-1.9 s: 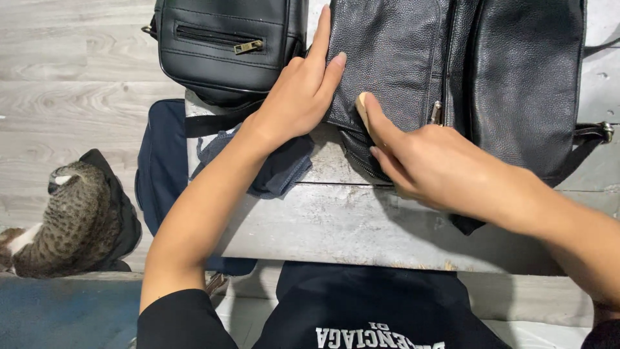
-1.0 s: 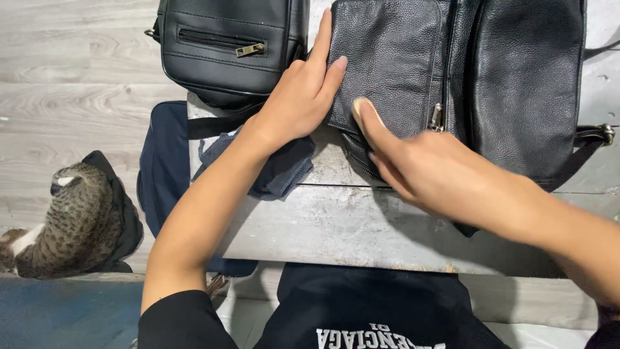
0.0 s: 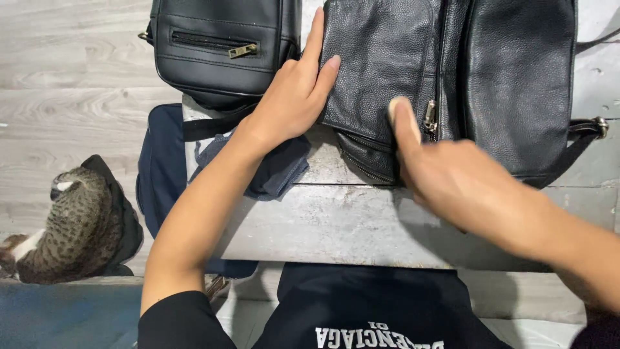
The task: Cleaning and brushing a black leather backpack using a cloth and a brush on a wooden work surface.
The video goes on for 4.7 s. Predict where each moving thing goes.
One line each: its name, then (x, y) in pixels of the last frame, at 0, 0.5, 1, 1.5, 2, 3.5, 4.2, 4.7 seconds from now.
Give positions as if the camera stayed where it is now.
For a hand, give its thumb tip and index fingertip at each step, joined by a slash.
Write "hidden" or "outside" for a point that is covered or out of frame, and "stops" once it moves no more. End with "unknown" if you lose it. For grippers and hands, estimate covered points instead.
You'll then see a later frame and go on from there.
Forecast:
wooden-handled brush: (411, 138) (407, 102) (354, 62) (356, 90) (353, 98) (394, 121) (412, 47) (425, 42)
left hand: (336, 60)/(319, 6) (341, 64)/(321, 3) (330, 60)/(324, 6) (314, 47)/(321, 24) (315, 45)/(328, 54) (327, 46)/(331, 60) stops
right hand: (422, 180)/(396, 106) (407, 134)/(398, 67) (347, 75)/(343, 45) (354, 107)/(329, 62) (355, 123)/(331, 70) (407, 154)/(375, 84) (404, 66)/(409, 5) (425, 66)/outside

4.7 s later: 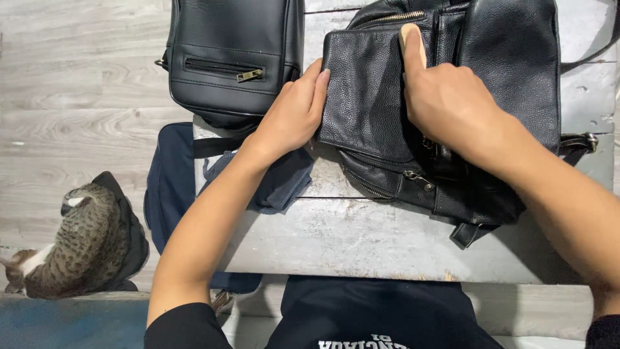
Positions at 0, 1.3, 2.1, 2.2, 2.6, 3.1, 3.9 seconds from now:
wooden-handled brush: (418, 66) (408, 81) (376, 131) (392, 110) (382, 110) (361, 119) (369, 90)
right hand: (419, 87)/(413, 28) (420, 101)/(391, 42) (382, 162)/(360, 101) (405, 139)/(374, 77) (394, 138)/(366, 80) (379, 145)/(342, 91) (379, 117)/(351, 55)

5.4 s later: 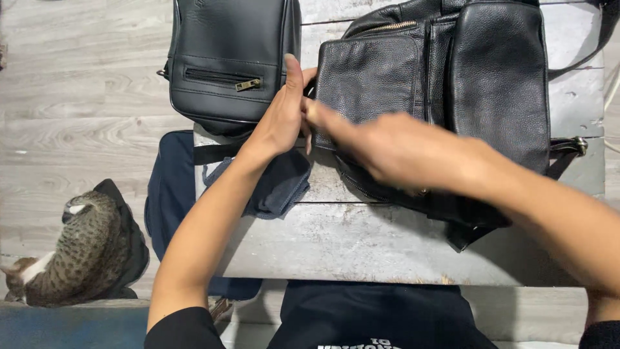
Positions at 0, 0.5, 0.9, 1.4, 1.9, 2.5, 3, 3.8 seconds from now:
wooden-handled brush: (343, 130) (349, 136) (373, 80) (381, 86) (395, 134) (417, 148) (382, 158) (411, 146)
left hand: (289, 63)/(334, 72) (299, 65)/(338, 95) (308, 65)/(343, 91) (319, 69)/(338, 87) (340, 93)/(340, 83) (342, 96)/(340, 85) stops
right hand: (368, 155)/(313, 108) (376, 140)/(316, 123) (391, 104)/(348, 51) (399, 126)/(362, 55) (407, 160)/(386, 103) (429, 179)/(406, 117) (408, 196)/(365, 125) (433, 170)/(395, 112)

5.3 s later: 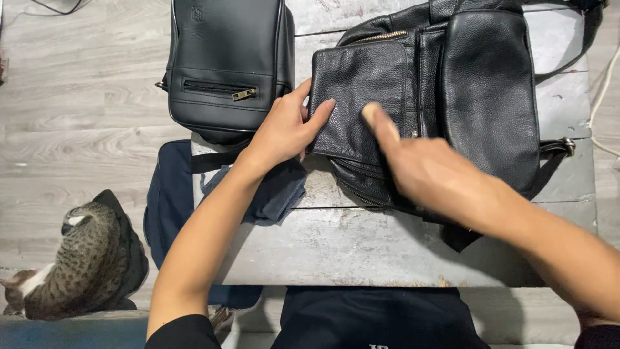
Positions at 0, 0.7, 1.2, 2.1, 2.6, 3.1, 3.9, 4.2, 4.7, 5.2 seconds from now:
wooden-handled brush: (390, 140) (396, 116) (472, 48) (497, 68) stops
dark blue-grey cloth: (270, 193) (270, 193) (270, 193) (279, 204) (396, 143) (376, 85) (327, 119) (321, 99) (378, 62) (370, 84)
left hand: (334, 103)/(334, 93) (334, 104)/(336, 89) (304, 127)/(294, 106) (267, 210)/(257, 193) (380, 172)/(382, 137) (310, 97)/(306, 60) (300, 95)/(309, 66) (262, 90)/(311, 64) (272, 89)/(317, 60) (330, 111)/(310, 65)
right hand: (398, 161)/(370, 103) (394, 128)/(379, 78) (463, 63)/(485, 9) (474, 78)/(548, 14) (392, 171)/(393, 118) (373, 104)/(362, 65) (336, 140)/(320, 119) (319, 124)/(305, 113) (390, 79)/(373, 63) (382, 111)/(360, 87)

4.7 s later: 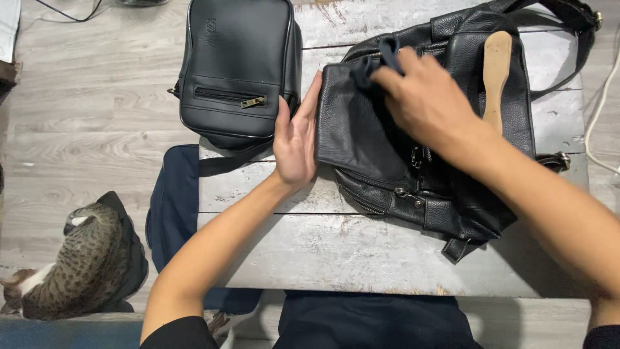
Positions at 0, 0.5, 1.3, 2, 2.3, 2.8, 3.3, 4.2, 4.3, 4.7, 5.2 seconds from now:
wooden-handled brush: (494, 85) (494, 85) (494, 85) (494, 85) (494, 85) (474, 75) (471, 75) (470, 73) (470, 73) (480, 69) (404, 98)
dark blue-grey cloth: (383, 76) (375, 96) (352, 101) (357, 204) (307, 209) (300, 219) stops
left hand: (282, 99)/(325, 73) (336, 121)/(318, 77) (320, 109)/(315, 76) (363, 236)/(392, 184) (309, 216)/(311, 190) (372, 166)/(373, 151) (412, 179)/(411, 152) (300, 156)/(272, 131) (279, 150)/(259, 134) (332, 152)/(323, 126) (378, 215)/(377, 150)
right hand: (393, 91)/(378, 77) (386, 122)/(365, 98) (367, 124)/(350, 108) (357, 230)/(344, 188) (431, 125)/(432, 106) (461, 86)/(492, 54) (462, 84)/(485, 51) (461, 84)/(486, 49) (462, 84)/(487, 49) (464, 76)/(496, 47) (398, 119)/(401, 77)

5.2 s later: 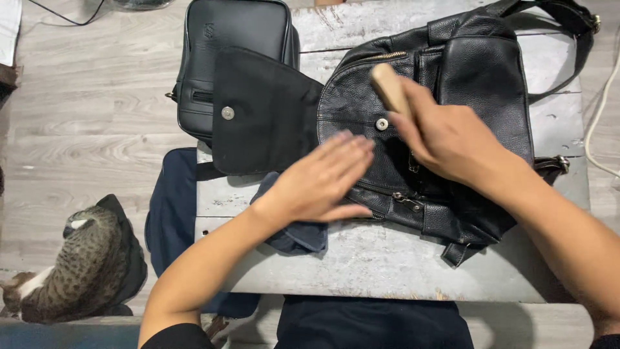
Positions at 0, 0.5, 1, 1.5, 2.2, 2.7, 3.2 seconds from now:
wooden-handled brush: (399, 101) (350, 121) (355, 104) (349, 143) (388, 195) (378, 165) (374, 163)
left hand: (374, 219)/(373, 153) (373, 215)/(378, 199) (372, 213)/(382, 205) (368, 210)/(380, 204) (346, 148)/(344, 143) (334, 135)/(330, 128) (329, 136)/(331, 122)
right hand: (394, 122)/(397, 80) (353, 129)/(343, 103) (356, 116)/(342, 84) (356, 154)/(339, 130) (394, 216)/(387, 178) (375, 177)/(376, 149) (373, 177)/(370, 140)

